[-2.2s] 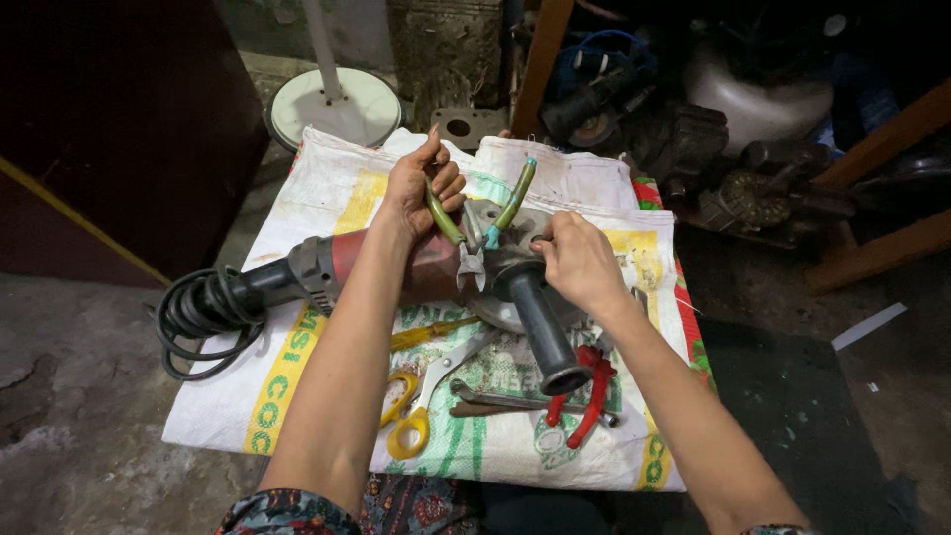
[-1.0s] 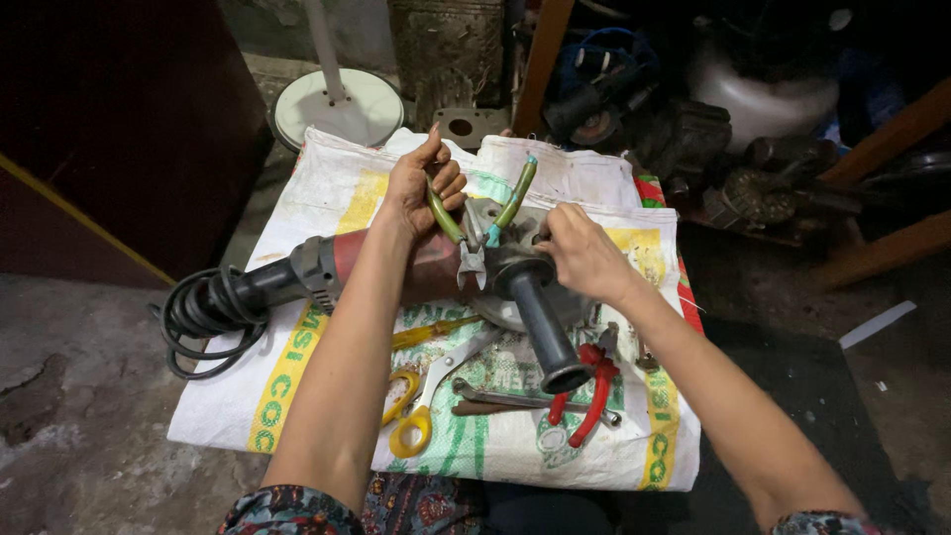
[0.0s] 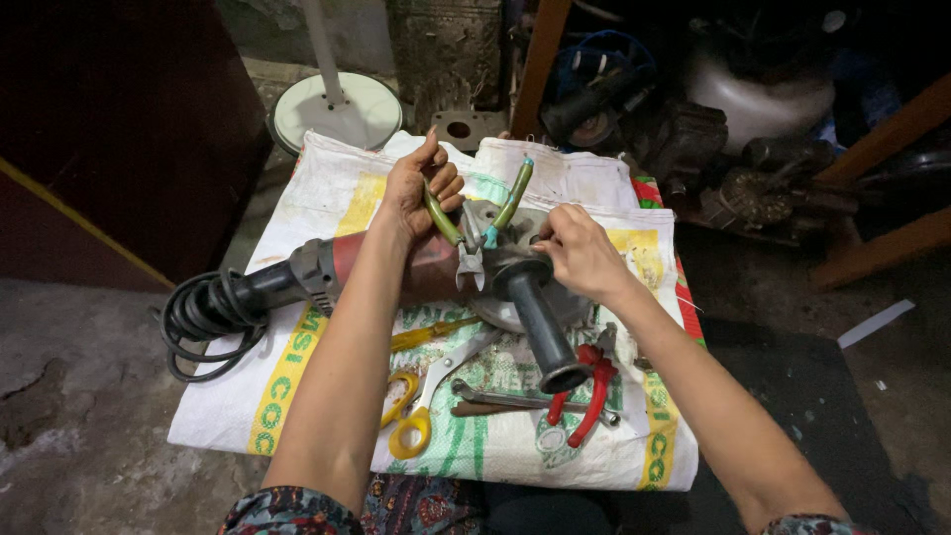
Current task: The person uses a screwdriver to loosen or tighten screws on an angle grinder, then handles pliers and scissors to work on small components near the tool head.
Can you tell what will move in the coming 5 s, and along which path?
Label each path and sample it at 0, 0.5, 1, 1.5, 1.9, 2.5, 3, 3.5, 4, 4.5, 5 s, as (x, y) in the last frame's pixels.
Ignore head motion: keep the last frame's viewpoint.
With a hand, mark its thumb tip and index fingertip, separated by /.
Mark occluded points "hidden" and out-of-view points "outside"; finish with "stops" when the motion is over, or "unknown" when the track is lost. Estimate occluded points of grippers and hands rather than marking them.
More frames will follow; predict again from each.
green-handled cutting pliers: (471, 250) (468, 252) (473, 251) (472, 253) (470, 251) (470, 252) (472, 251) (474, 254) (478, 256) (495, 240) (495, 240)
left hand: (429, 128)/(436, 161) (426, 129)/(434, 164) (429, 129)/(437, 164) (429, 130)/(433, 166) (428, 130)/(435, 163) (429, 130)/(435, 162) (427, 129)/(435, 162) (445, 132)/(443, 160) (486, 145)/(461, 149) (541, 182)/(532, 164) (534, 244)/(544, 230)
right hand: (542, 245)/(552, 235) (533, 252)/(544, 239) (540, 248)/(554, 239) (544, 255)/(545, 238) (537, 249)/(549, 240) (543, 247)/(545, 236) (537, 244)/(543, 232) (546, 193)/(534, 197) (531, 194)/(529, 188) (550, 182)/(547, 196) (565, 178)/(561, 197)

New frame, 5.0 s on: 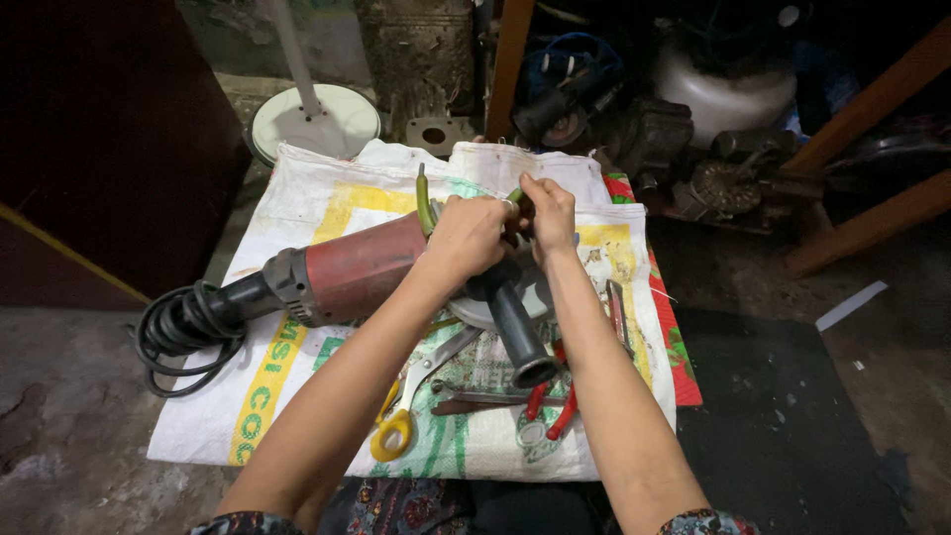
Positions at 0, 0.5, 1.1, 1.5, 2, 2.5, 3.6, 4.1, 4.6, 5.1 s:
green-handled cutting pliers: (462, 242) (460, 240) (464, 228) (508, 208) (514, 217) (513, 222) (520, 227) (520, 221) (515, 227) (515, 229)
left hand: (500, 244)/(508, 229) (490, 239)/(510, 229) (474, 238)/(463, 161) (532, 163)/(533, 139) (516, 175)/(514, 154) (491, 189)/(491, 168) (497, 141)/(510, 186) (517, 148)/(520, 190) (512, 140)/(518, 177) (510, 136)/(514, 181)
right hand: (527, 176)/(525, 195) (515, 188)/(515, 184) (524, 191)/(521, 190) (608, 115)/(580, 126) (626, 110)/(587, 128) (641, 119)/(599, 137) (618, 135)/(600, 176) (599, 130)/(589, 167) (620, 163)/(604, 198) (616, 182)/(601, 212)

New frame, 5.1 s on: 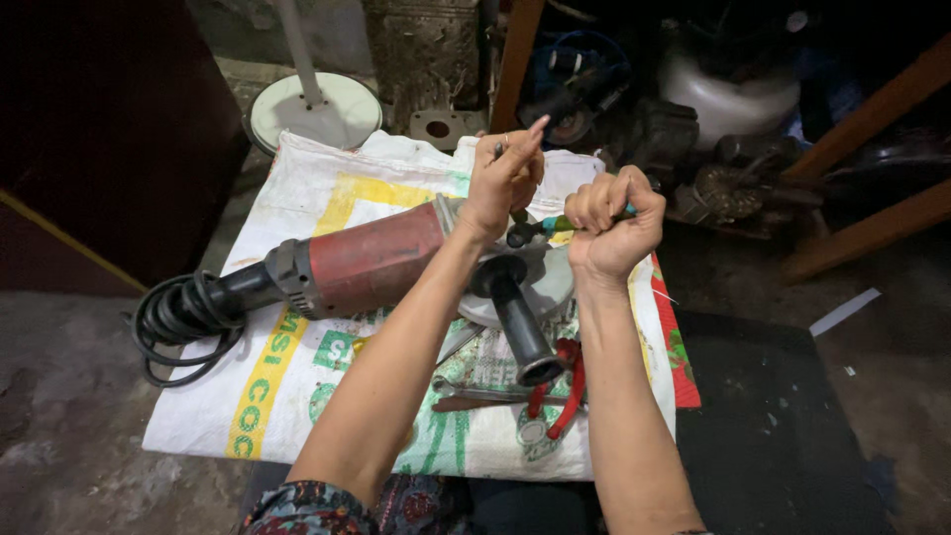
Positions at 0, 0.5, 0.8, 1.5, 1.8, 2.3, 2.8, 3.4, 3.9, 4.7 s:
green-handled cutting pliers: (532, 224) (534, 223) (534, 223) (538, 222) (531, 222) (521, 218) (534, 225) (535, 227) (513, 235) (542, 222)
left hand: (532, 130)/(532, 176) (500, 132)/(515, 179) (496, 137)/(516, 184) (493, 144)/(517, 188) (480, 160)/(509, 195) (472, 157)/(492, 194) (518, 129)/(534, 157) (506, 143)/(515, 192) (468, 218)/(500, 245) (532, 136)/(547, 150)
right hand: (638, 181)/(620, 211) (634, 175)/(622, 207) (633, 167)/(620, 204) (636, 158)/(624, 194) (614, 138)/(610, 175) (584, 142)/(593, 173) (636, 180)/(624, 212) (634, 176)/(626, 208) (530, 156)/(557, 176) (633, 180)/(628, 208)

